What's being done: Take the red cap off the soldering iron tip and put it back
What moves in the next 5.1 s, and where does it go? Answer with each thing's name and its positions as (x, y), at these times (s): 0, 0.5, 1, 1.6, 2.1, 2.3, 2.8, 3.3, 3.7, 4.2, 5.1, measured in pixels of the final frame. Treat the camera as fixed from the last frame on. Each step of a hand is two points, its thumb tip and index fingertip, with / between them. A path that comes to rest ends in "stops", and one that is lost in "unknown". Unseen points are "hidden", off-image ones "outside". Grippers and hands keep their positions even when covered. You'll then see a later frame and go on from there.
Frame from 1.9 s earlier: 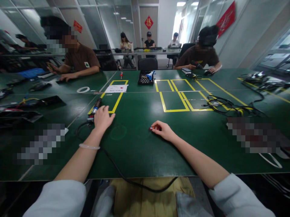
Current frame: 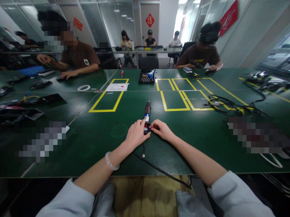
black corded soldering iron tool: (147, 117) (149, 115) (140, 113) (101, 106) (100, 105) (98, 107) stops
left hand: (149, 132)/(146, 122) (152, 128)/(147, 119) (139, 126)/(136, 115) (102, 116)/(97, 110) (102, 111)/(100, 111) (130, 115)/(130, 114) (152, 129)/(153, 126) (152, 129)/(152, 128) (153, 131)/(154, 127) (152, 128)/(152, 127) (101, 118)/(95, 112)

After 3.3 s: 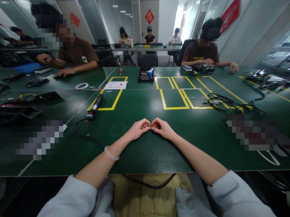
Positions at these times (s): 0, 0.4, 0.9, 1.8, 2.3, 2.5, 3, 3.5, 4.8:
black corded soldering iron tool: (95, 105) (95, 105) (95, 105) (95, 105) (112, 107) (128, 111) (147, 116) (148, 116) (104, 104)
left hand: (151, 128)/(151, 126) (152, 129)/(153, 125) (151, 127)/(151, 125) (99, 117)/(93, 110) (118, 117)/(112, 111) (131, 122)/(127, 113) (148, 131)/(147, 118) (150, 131)/(148, 118) (105, 113)/(101, 107)

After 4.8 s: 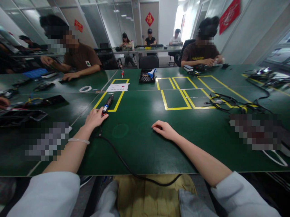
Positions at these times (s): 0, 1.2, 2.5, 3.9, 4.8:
black corded soldering iron tool: (107, 106) (103, 106) (103, 106) (128, 111) (150, 117)
left hand: (108, 114)/(104, 109) (155, 129)/(152, 127) (153, 126)/(153, 126) (130, 123)/(127, 114) (150, 131)/(150, 119)

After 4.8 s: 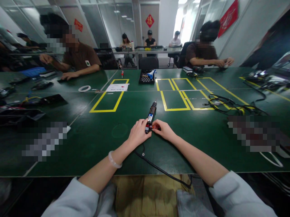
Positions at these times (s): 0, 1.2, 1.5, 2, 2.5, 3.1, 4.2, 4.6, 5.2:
black corded soldering iron tool: (150, 118) (130, 110) (114, 108) (104, 104) (104, 105) (104, 105) (104, 105) (104, 105) (125, 110)
left hand: (150, 132)/(149, 120) (129, 121)/(126, 112) (115, 116)/(110, 109) (108, 112)/(101, 107) (116, 110)/(115, 111) (152, 128)/(154, 123) (150, 127)/(151, 127) (115, 114)/(111, 105) unknown

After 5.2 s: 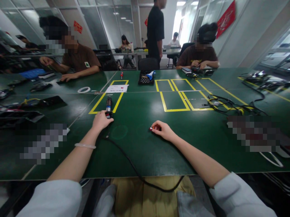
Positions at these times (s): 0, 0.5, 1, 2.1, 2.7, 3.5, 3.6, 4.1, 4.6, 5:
black corded soldering iron tool: (124, 111) (143, 116) (150, 119) (117, 109) (103, 106) (102, 108) stops

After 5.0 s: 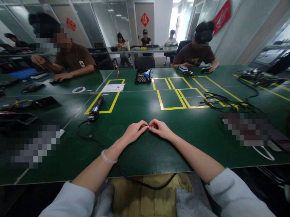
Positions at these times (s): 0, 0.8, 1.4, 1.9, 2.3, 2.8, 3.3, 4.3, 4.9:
black corded soldering iron tool: (96, 108) (96, 107) (108, 111) (138, 116) (144, 117) (145, 116) (124, 110) (99, 108) (99, 108)
left hand: (147, 128)/(148, 127) (100, 117)/(92, 111) (113, 121)/(108, 114) (142, 131)/(140, 119) (147, 132)/(145, 120) (149, 127)/(146, 117) (129, 121)/(125, 112) (123, 111)/(124, 111) (149, 128)/(152, 121)

